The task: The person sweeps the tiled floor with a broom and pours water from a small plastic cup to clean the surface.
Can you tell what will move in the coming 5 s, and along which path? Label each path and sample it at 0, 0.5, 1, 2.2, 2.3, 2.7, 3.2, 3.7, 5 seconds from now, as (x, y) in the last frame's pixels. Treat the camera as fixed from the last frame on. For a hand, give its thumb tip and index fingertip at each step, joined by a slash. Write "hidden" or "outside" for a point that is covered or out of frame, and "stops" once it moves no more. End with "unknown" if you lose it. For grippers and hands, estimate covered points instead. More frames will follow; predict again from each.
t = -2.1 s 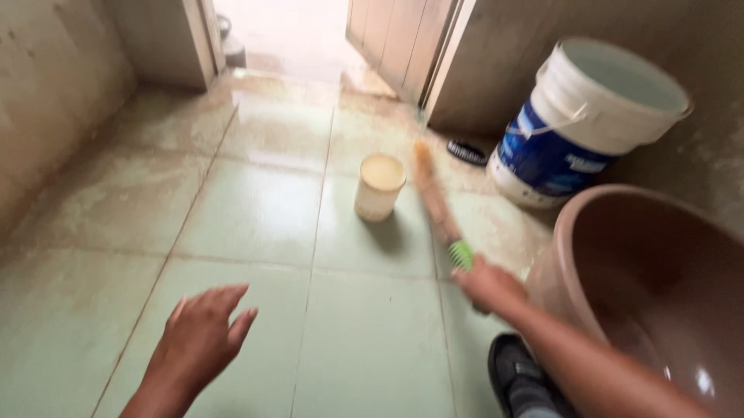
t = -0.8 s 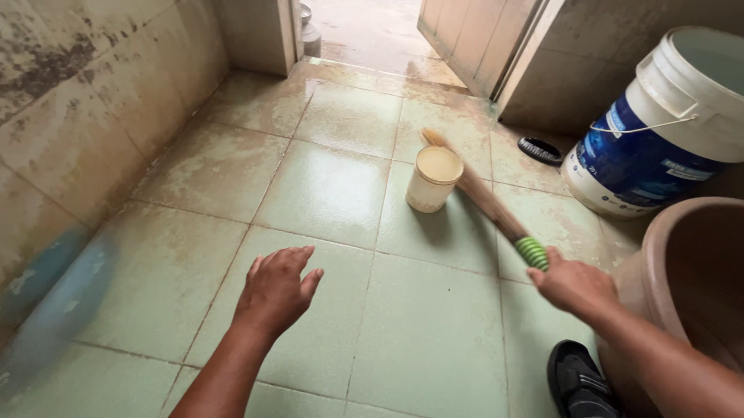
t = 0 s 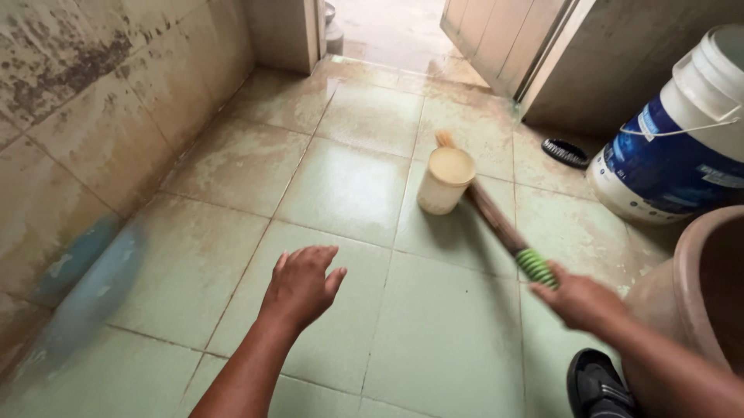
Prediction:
stick broom with green handle: (498, 221) (418, 252) (439, 230) (406, 215) (379, 237) (379, 254) (388, 230) (422, 226) (339, 217)
small cream plastic cup: (445, 180) (321, 218) (271, 250) (252, 249) (243, 258) (196, 272) (197, 264) (196, 265) (184, 270)
left hand: (341, 267)/(334, 246) (338, 266)/(328, 239) (290, 279)/(275, 259) (264, 267)/(256, 268) (256, 268)/(249, 272) (223, 283)/(211, 284) (221, 277)/(209, 284) (218, 278)/(203, 284) (214, 279)/(199, 285)
right hand: (533, 285)/(552, 263) (510, 317)/(502, 272) (486, 303)/(502, 271) (449, 289)/(464, 256) (456, 298)/(463, 261) (398, 321)/(421, 331) (401, 282)/(424, 301) (419, 266)/(428, 296) (370, 266)/(396, 283)

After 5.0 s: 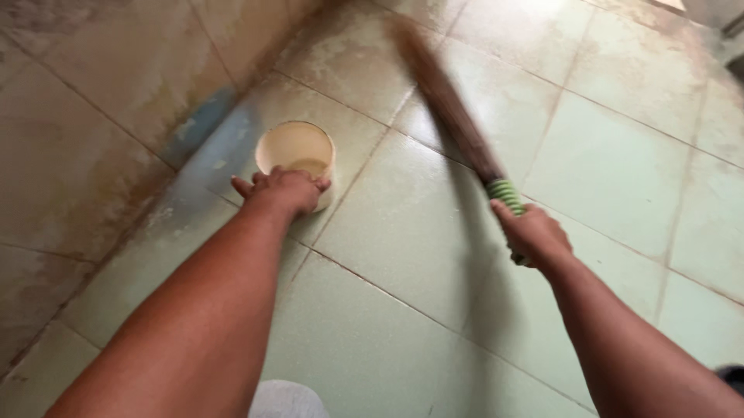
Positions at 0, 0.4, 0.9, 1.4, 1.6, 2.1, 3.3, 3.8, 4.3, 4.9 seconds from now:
stick broom with green handle: (467, 139) (551, 137) (544, 159) (524, 163) (485, 170) (441, 197) (504, 200) (625, 250) (623, 266) (661, 220)
small cream plastic cup: (296, 160) (301, 162) (300, 161) (300, 163) (302, 164) (300, 171) (296, 165) (386, 182) (358, 163) (369, 164)
left hand: (327, 176)/(307, 179) (327, 177)/(307, 181) (327, 177)/(307, 179) (326, 179)/(304, 180) (329, 178)/(306, 181) (330, 181)/(304, 181) (324, 178)/(300, 172) (395, 205)/(384, 204) (376, 182)/(354, 182) (390, 182)/(366, 182)
right hand: (491, 204)/(512, 231) (545, 172)/(534, 206) (547, 208)/(546, 242) (533, 223)/(543, 258) (504, 228)/(509, 259) (469, 271)/(490, 292) (516, 290)/(533, 308) (568, 296)/(591, 302) (556, 292)/(554, 303) (618, 236)/(599, 249)

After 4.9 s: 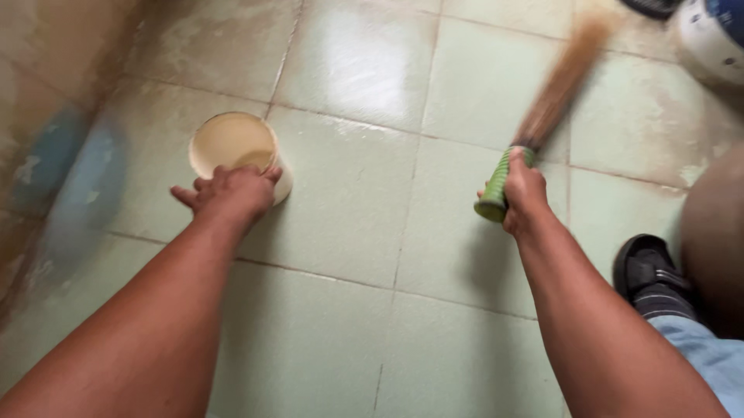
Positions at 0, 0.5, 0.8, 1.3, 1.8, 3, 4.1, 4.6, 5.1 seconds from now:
stick broom with green handle: (542, 120) (433, 131) (453, 123) (401, 143) (391, 137) (440, 135) (453, 144) (379, 163) (369, 167)
small cream plastic cup: (239, 156) (229, 157) (232, 157) (224, 161) (227, 159) (226, 159) (232, 159) (230, 158) (214, 190)
left hand: (268, 169)/(248, 175) (262, 166)/(242, 170) (263, 168)/(245, 169) (256, 167)/(240, 173) (257, 170)/(238, 175) (257, 167)/(237, 176) (266, 170)/(246, 176) (265, 170)/(246, 177) (245, 209)/(226, 218)
right hand: (509, 148)/(500, 165) (440, 187)/(442, 195) (424, 182)/(424, 191) (411, 195)/(415, 199) (412, 192)/(419, 189) (415, 191)/(412, 211) (432, 194)/(417, 219) (394, 222)/(394, 244) (387, 239)/(409, 248)

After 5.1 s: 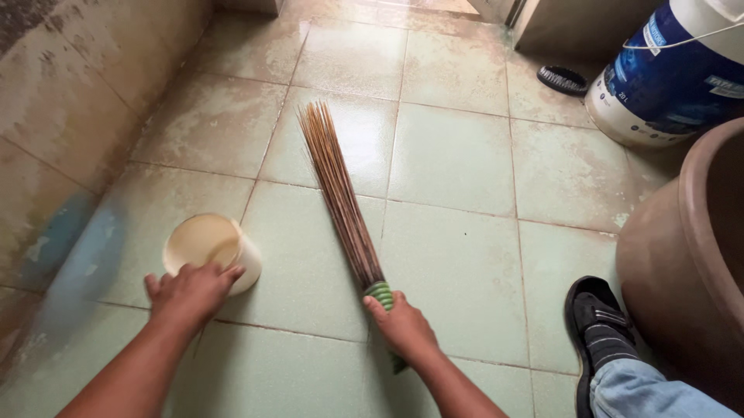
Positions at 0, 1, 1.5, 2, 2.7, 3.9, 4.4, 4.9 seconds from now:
stick broom with green handle: (351, 232) (328, 264) (322, 236) (402, 216) (621, 146) (639, 59) (685, 66) (701, 69)
small cream plastic cup: (212, 253) (162, 306) (150, 325) (221, 274) (393, 146) outside outside (689, 39)
left hand: (238, 270)/(220, 279) (180, 335)/(164, 343) (183, 337)/(167, 360) (270, 291)/(242, 321) (434, 184)/(409, 184) outside (686, 4)/(692, 7) (659, 32)/(657, 33)
right hand: (367, 298)/(389, 307) (436, 279)/(429, 254) (407, 281)/(419, 263) (525, 257)/(539, 251) (676, 174)/(696, 215) (662, 45)/(626, 95) (717, 31)/(676, 101) (725, 22)/(682, 101)

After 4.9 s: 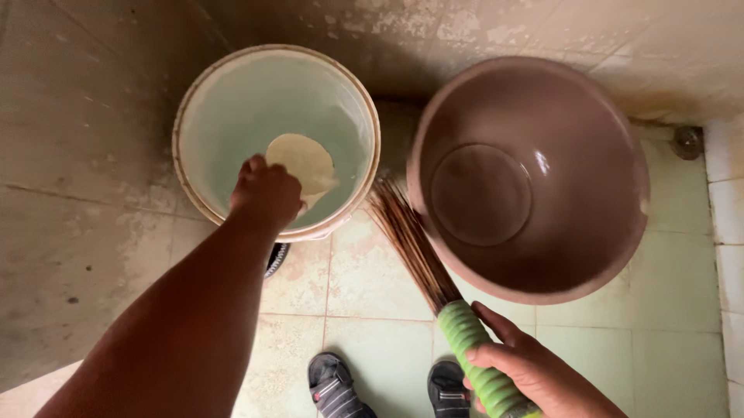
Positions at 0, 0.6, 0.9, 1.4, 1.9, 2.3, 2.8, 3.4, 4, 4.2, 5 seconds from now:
stick broom with green handle: (445, 300) (443, 326) (423, 316) outside outside outside outside outside outside outside (390, 402)
small cream plastic cup: (299, 170) (225, 199) (101, 386) outside outside outside outside outside outside outside outside
left hand: (298, 209)/(282, 192) (262, 229)/(242, 234) outside outside outside outside outside outside outside outside outside
right hand: (473, 357)/(466, 311) (461, 371)/(456, 336) (442, 385)/(452, 322) outside outside outside outside outside outside outside outside

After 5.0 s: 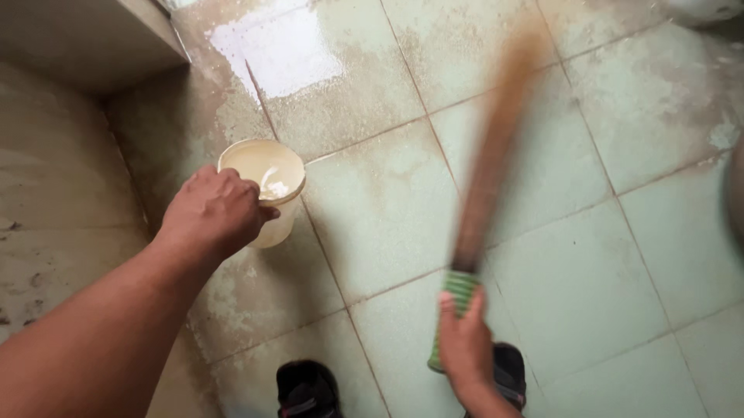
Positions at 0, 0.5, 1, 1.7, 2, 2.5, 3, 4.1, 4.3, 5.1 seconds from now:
stick broom with green handle: (480, 209) (530, 229) (581, 230) (383, 264) (492, 271) (545, 259) (366, 219) (574, 214) (417, 220) (485, 227)
small cream plastic cup: (264, 188) (271, 199) (250, 238) (280, 262) (294, 242) (284, 252) (290, 252) (289, 254) (284, 253) (302, 256)
left hand: (272, 214)/(241, 208) (277, 225)/(250, 217) (256, 268)/(231, 260) (281, 286)/(263, 278) (300, 271)/(277, 260) (296, 280)/(270, 267) (299, 280)/(268, 272) (300, 279)/(271, 274) (299, 277)/(267, 277) (314, 287)/(279, 285)
right hand: (446, 295)/(480, 287) (487, 299)/(514, 300) (543, 312)/(568, 326) (438, 377)/(453, 345) (465, 380)/(490, 370) (541, 355)/(572, 368) (436, 303)/(460, 291) (529, 299)/(555, 310) (454, 308)/(478, 283) (462, 307)/(485, 312)

